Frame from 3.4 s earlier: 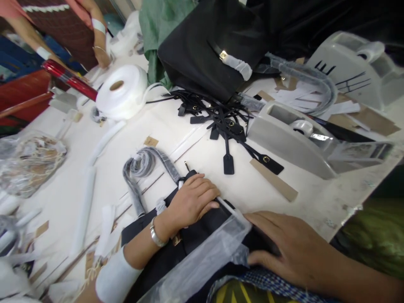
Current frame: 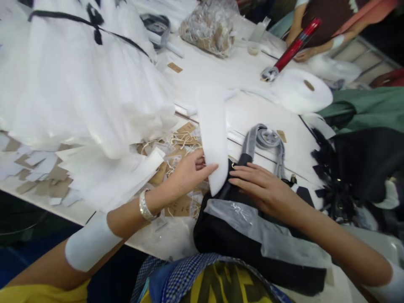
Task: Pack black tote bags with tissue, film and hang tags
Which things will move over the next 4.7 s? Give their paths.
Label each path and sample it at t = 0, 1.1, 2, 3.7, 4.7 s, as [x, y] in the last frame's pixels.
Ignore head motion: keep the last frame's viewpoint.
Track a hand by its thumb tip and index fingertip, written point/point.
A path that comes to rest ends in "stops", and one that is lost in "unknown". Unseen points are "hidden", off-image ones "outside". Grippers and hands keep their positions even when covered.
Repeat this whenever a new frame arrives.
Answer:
black tote bag: [262, 227] [264, 232] [254, 234] [258, 231] [275, 248]
white foam strip: [213, 139] [221, 168] stops
translucent film strip: [265, 234] [300, 258] [288, 244] [285, 238] [275, 229]
left hand: [218, 164]/[219, 154] [298, 259]/[288, 241] [322, 259]/[322, 252] [330, 257]/[341, 264] [333, 235]/[337, 241]
right hand: [246, 188]/[230, 183] outside outside outside [263, 245]/[263, 229]

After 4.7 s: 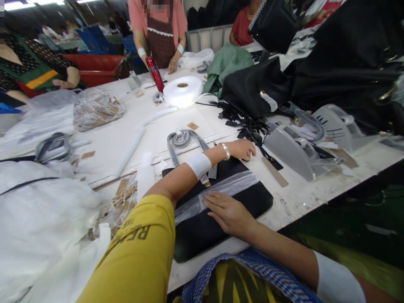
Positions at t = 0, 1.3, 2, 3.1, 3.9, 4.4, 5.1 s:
black tote bag: [218, 206] [218, 198] [220, 229] [214, 218] [218, 221] [216, 220] [216, 228]
translucent film strip: [218, 192] [216, 196] [224, 229] [224, 218] [239, 233] [236, 234] [220, 228]
left hand: [249, 159]/[257, 159] [206, 204]/[202, 206] [201, 206]/[204, 205] [262, 243]/[249, 223] [270, 252]/[271, 245] [277, 272]/[278, 251] [270, 266]/[269, 268]
right hand: [210, 212]/[202, 202] [237, 174]/[233, 173] [255, 241]/[249, 231] [287, 229]/[284, 227] [301, 227]/[295, 222] [337, 246]/[326, 249] [218, 222]/[219, 222]

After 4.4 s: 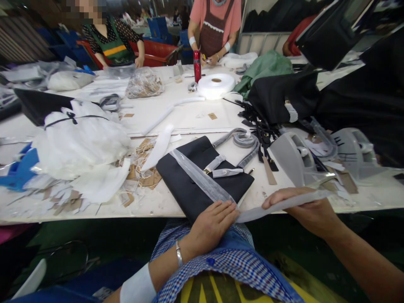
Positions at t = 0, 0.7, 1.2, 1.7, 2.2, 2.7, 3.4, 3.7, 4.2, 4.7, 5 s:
black tote bag: [202, 178] [200, 182] [199, 182] [201, 184] [203, 186] [198, 182] [198, 181] [196, 180] [196, 179] [202, 187] [202, 186]
translucent film strip: [211, 187] [205, 183] [206, 185] [206, 189] [206, 188] [197, 183] [197, 181] [197, 181] [197, 181] [206, 187] [208, 187]
piece of clear tape: hidden hidden hidden hidden hidden hidden [316, 161] [353, 158] [340, 187] [216, 174] [184, 173]
left hand: [231, 224]/[239, 213] [229, 220]/[228, 224] [230, 221]/[227, 222] [196, 195]/[205, 187] [192, 190]/[191, 178] [194, 196]/[193, 180] [194, 196]/[193, 180] [192, 195]/[194, 182] [190, 195]/[193, 188] [192, 191]/[192, 177] [193, 193]/[190, 177]
right hand: [274, 201]/[269, 207] [203, 175]/[203, 177] [196, 177]/[194, 163] [194, 177]/[189, 171] [193, 177]/[188, 170] [285, 156]/[281, 151] [310, 156]/[317, 164] [354, 155]/[350, 163] [333, 192]/[335, 195] [220, 179]/[221, 180] [192, 176]/[193, 175]

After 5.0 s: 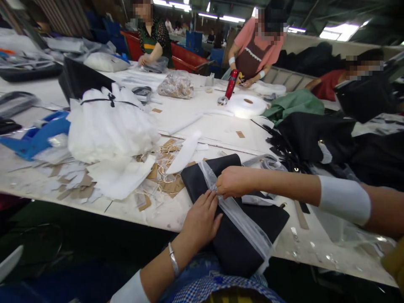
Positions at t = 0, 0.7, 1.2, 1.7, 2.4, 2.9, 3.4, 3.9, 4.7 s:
black tote bag: [235, 212] [232, 212] [233, 212] [232, 212] [234, 212] [233, 214] [239, 215] [254, 204] [243, 182]
white foam strip: [184, 152] [184, 152] [184, 152] [184, 152] [184, 152] [184, 152] [184, 152] [189, 148] [229, 129]
translucent film strip: [235, 212] [239, 214] [241, 216] [239, 215] [241, 217] [235, 215] [246, 198] stops
left hand: [222, 216]/[220, 197] [221, 215]/[219, 195] [221, 215]/[219, 195] [221, 215]/[218, 196] [221, 215]/[218, 196] [220, 215]/[219, 197] [196, 181]/[196, 169] [186, 160]/[182, 150] [217, 139]/[218, 145]
right hand: [224, 197]/[225, 195] [216, 190]/[216, 188] [216, 192]/[213, 193] [211, 193]/[214, 193] [206, 184]/[203, 181] [213, 186]/[212, 173] [283, 233]/[283, 213] [285, 187]/[278, 180] [225, 131]/[226, 132]

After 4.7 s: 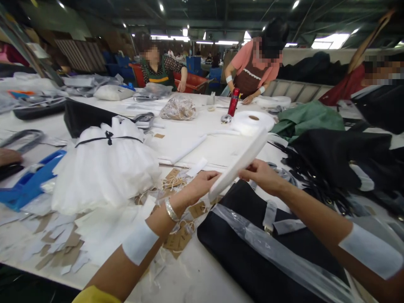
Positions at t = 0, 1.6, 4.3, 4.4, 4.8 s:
black tote bag: [271, 248] [252, 212] [245, 221] [245, 222] [249, 225]
white foam strip: [240, 162] [240, 157] [227, 177] [227, 177] [229, 181]
translucent film strip: [275, 250] [275, 250] [255, 241] [255, 242] [259, 245]
left hand: [227, 180]/[230, 184] [226, 206]/[228, 198] [213, 219]/[207, 227] [213, 220]/[208, 228] [217, 227]/[222, 231]
right hand: [238, 170]/[237, 168] [237, 159]/[237, 160] [229, 186]/[224, 184] unknown

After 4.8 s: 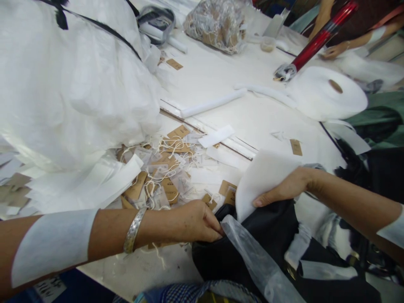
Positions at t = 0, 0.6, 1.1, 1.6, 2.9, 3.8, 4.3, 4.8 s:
black tote bag: [268, 257] [274, 255] [276, 266] [281, 268] [305, 260] [274, 253] [277, 256] [279, 249]
white foam strip: [262, 178] [257, 178] [251, 206] [248, 213] [228, 214] [234, 210] [244, 215] [234, 211]
translucent film strip: [259, 261] [262, 262] [265, 263] [263, 265] [254, 272] stops
left hand: [220, 239]/[224, 244] [217, 240]/[205, 245] [220, 237]/[226, 247] [225, 245]/[233, 243] unknown
right hand: [259, 206]/[256, 200] [273, 155]/[263, 143] [256, 202]/[255, 204] [251, 227]/[249, 224] [266, 209]/[257, 180] [269, 207]/[265, 194] [272, 217]/[273, 201] [258, 207]/[251, 179]

